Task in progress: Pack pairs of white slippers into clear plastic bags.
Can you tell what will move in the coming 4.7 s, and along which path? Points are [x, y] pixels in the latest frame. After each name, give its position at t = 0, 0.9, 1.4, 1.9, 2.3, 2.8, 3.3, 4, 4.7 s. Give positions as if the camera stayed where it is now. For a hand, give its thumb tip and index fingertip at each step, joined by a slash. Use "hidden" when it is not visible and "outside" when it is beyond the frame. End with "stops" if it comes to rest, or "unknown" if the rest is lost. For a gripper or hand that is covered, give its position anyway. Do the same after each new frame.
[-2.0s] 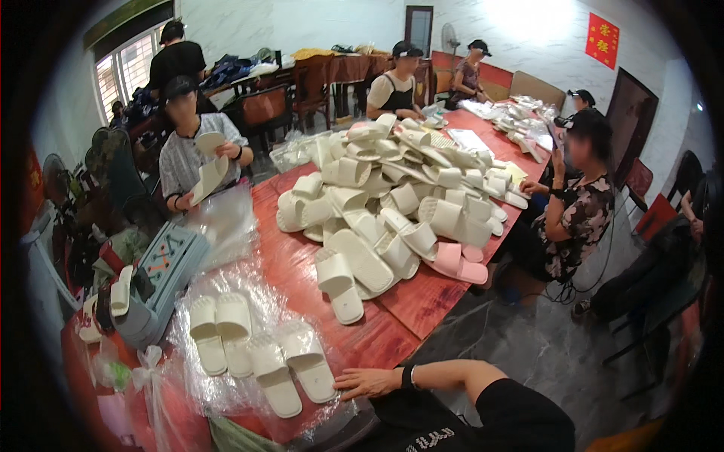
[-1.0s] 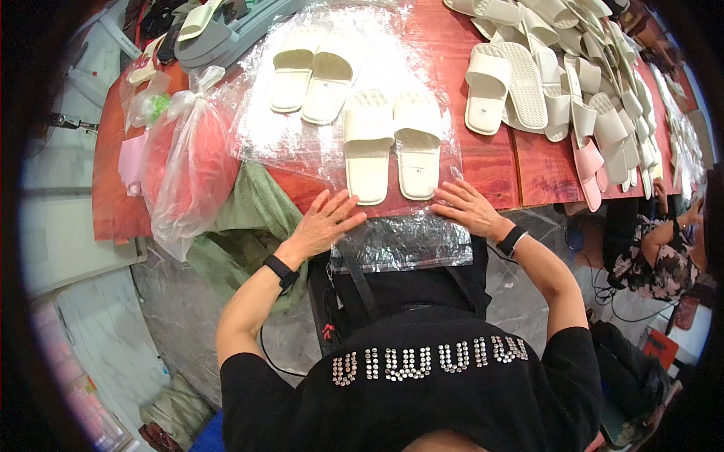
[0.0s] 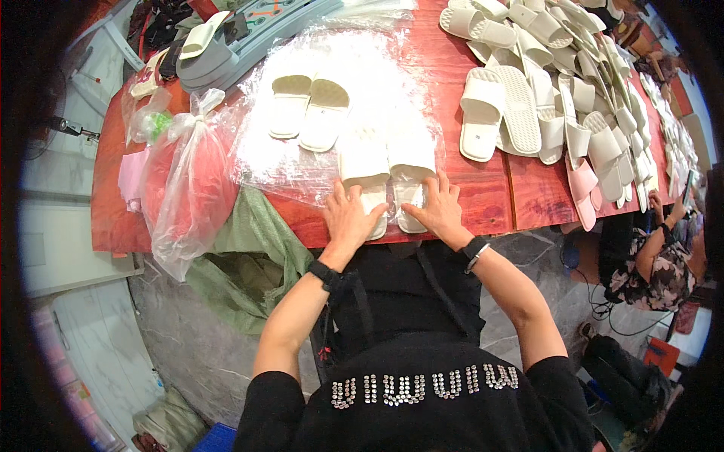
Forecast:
bagged pair of white slippers: [388, 181] [379, 183] [362, 186] [264, 250] [271, 274] [245, 310] hidden hidden hidden
left hand: [379, 206]/[358, 186] [361, 221]/[358, 199] [331, 231]/[346, 210] [274, 260]/[291, 244] [248, 315]/[260, 302] [251, 282]/[256, 269] [290, 246]/[295, 237] [285, 277]/[285, 275] [420, 174]/[417, 159]
right hand: [409, 206]/[426, 181] [400, 227]/[413, 190] [371, 236]/[384, 201] [304, 349]/[269, 314] [300, 337]/[261, 314] [303, 293]/[267, 257] [379, 281]/[359, 169] [685, 235]/[681, 197] [506, 153]/[508, 152]

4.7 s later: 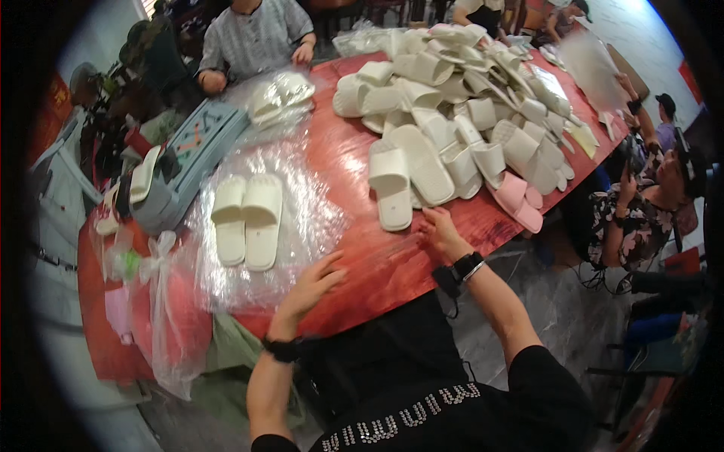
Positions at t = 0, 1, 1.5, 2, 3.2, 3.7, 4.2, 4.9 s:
white slipper: [390, 186] [328, 220] [278, 212] [348, 253] stops
white slipper: [423, 165] [361, 210] [342, 241] [396, 238] [381, 259] stops
stack of clear plastic bags: [590, 70] [590, 70] [590, 70] [590, 70] [473, 134] [468, 145] [461, 158] [439, 182]
left hand: [343, 273]/[341, 258] [316, 237]/[319, 228] [290, 245]/[272, 228] [404, 284]/[405, 270] [400, 157]/[378, 149] [429, 134]/[419, 132] [423, 162]/[421, 144] [393, 200]/[400, 197]
right hand: [421, 212]/[425, 208] [392, 242]/[380, 219] [370, 269]/[354, 267] [414, 273]/[402, 275] [504, 146]/[500, 133] [433, 179]/[447, 153] [497, 164]/[515, 161] [498, 162]/[500, 165]

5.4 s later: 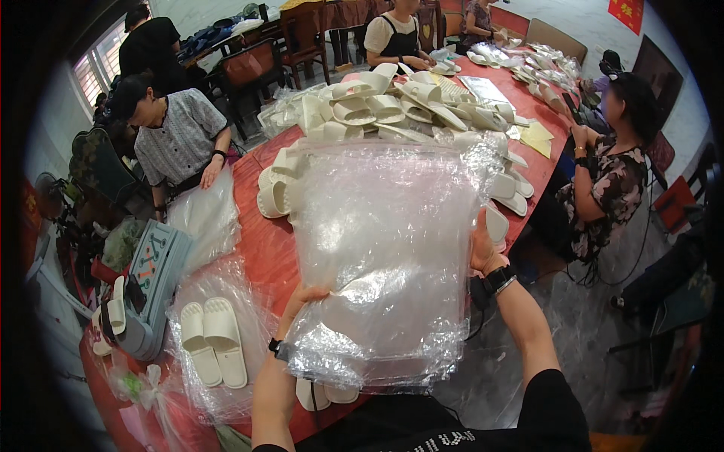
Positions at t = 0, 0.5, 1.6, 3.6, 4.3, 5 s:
stack of clear plastic bags: [382, 262] [358, 303] [354, 328] [240, 384] [294, 382] [281, 442]
left hand: [326, 284]/[335, 270] [322, 251]/[332, 236] [312, 301]/[321, 287] [272, 426]/[264, 415] outside outside/[288, 426]

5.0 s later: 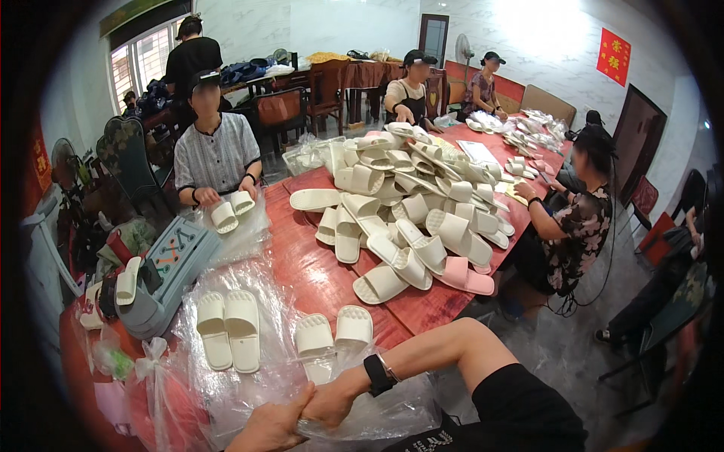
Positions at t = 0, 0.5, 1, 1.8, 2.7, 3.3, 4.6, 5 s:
pair of white slippers: [228, 329] [228, 329] [228, 329] hidden [232, 316] [244, 327] stops
stack of clear plastic bags: [300, 407] [293, 437] [238, 451] [178, 353] [244, 371] [236, 356] stops
clear plastic bag: hidden hidden hidden hidden hidden hidden [136, 347] [188, 256]
left hand: [306, 431]/[310, 390] outside/[284, 436] outside [181, 418]/[182, 410] [210, 363]/[187, 355] [260, 402]/[238, 377] [201, 321]/[199, 325] [218, 324]/[211, 321]
right hand: [326, 427]/[299, 427] [315, 433]/[288, 420] [275, 333]/[276, 331] [255, 314]/[261, 303] [234, 320]/[237, 307] [292, 372]/[271, 359] [293, 378]/[275, 364] [303, 364]/[289, 358]

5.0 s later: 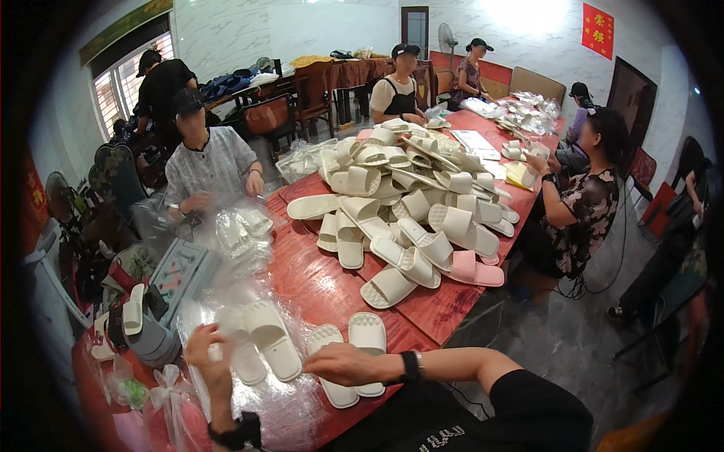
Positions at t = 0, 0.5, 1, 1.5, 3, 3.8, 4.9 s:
white slipper: [331, 364] [331, 364] [331, 364] [331, 364] [322, 360] [364, 364] [313, 341]
white slipper: [368, 351] [368, 351] [368, 351] [368, 351] [352, 366] [382, 371] [353, 345]
clear plastic bag: [192, 277] [375, 308] [384, 311] [385, 309] [381, 260] [377, 269] [354, 358]
left hand: [230, 343]/[223, 341] [380, 354]/[371, 356] [365, 359]/[379, 341] [350, 363]/[368, 344] [325, 367]/[329, 360] [368, 361]/[371, 350] [334, 342]/[327, 337]
right hand: [320, 375]/[305, 370] [401, 353]/[390, 344] [413, 366]/[392, 364] [426, 340]/[407, 320] [389, 286]/[388, 275] [396, 333]/[368, 312] [407, 431]/[368, 438]

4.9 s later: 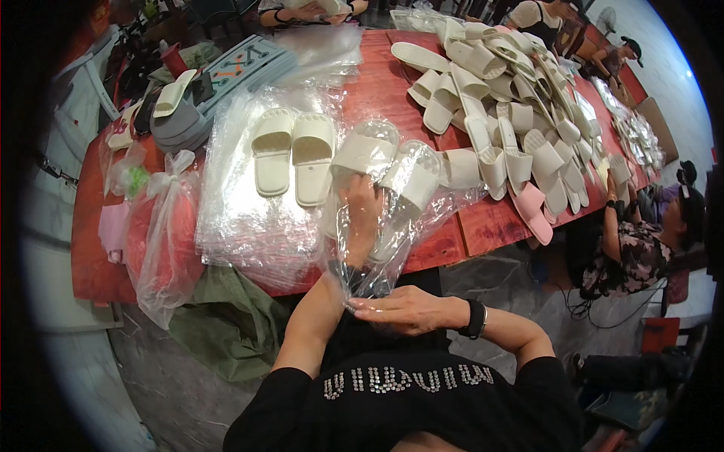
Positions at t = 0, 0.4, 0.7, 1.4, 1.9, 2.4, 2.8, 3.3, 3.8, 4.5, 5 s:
white slipper: [360, 175] [385, 197] [385, 197] [385, 197] [385, 197] [385, 197] [383, 211] [378, 209] [384, 208] [327, 200] [163, 352]
white slipper: [405, 198] [418, 212] [419, 212] [433, 217] [433, 217] [433, 217] [433, 224] [423, 227] [427, 223] [392, 200] [174, 346]
clear plastic bag: [390, 215] [400, 226] [398, 228] [400, 232] [388, 222] [379, 231] [387, 217] [384, 215] [388, 212] [349, 203] [197, 319]
left hand: [376, 189]/[372, 180] [399, 252]/[406, 229] [401, 257]/[409, 241] [359, 295]/[364, 287] [322, 242]/[331, 219] [326, 291]/[340, 274] [336, 252]/[338, 250] [351, 243]/[345, 230] [373, 238]/[344, 199] [352, 258]/[340, 231] [214, 363]/[206, 345]
right hand: [393, 324]/[358, 312] [426, 304]/[406, 287] [425, 310]/[405, 292] [439, 300]/[428, 282] [412, 291]/[394, 277] [414, 294]/[406, 276] [425, 262]/[414, 265] [420, 255]/[422, 247] [397, 246]/[416, 237] [381, 257]/[402, 214] [292, 326]/[260, 278]

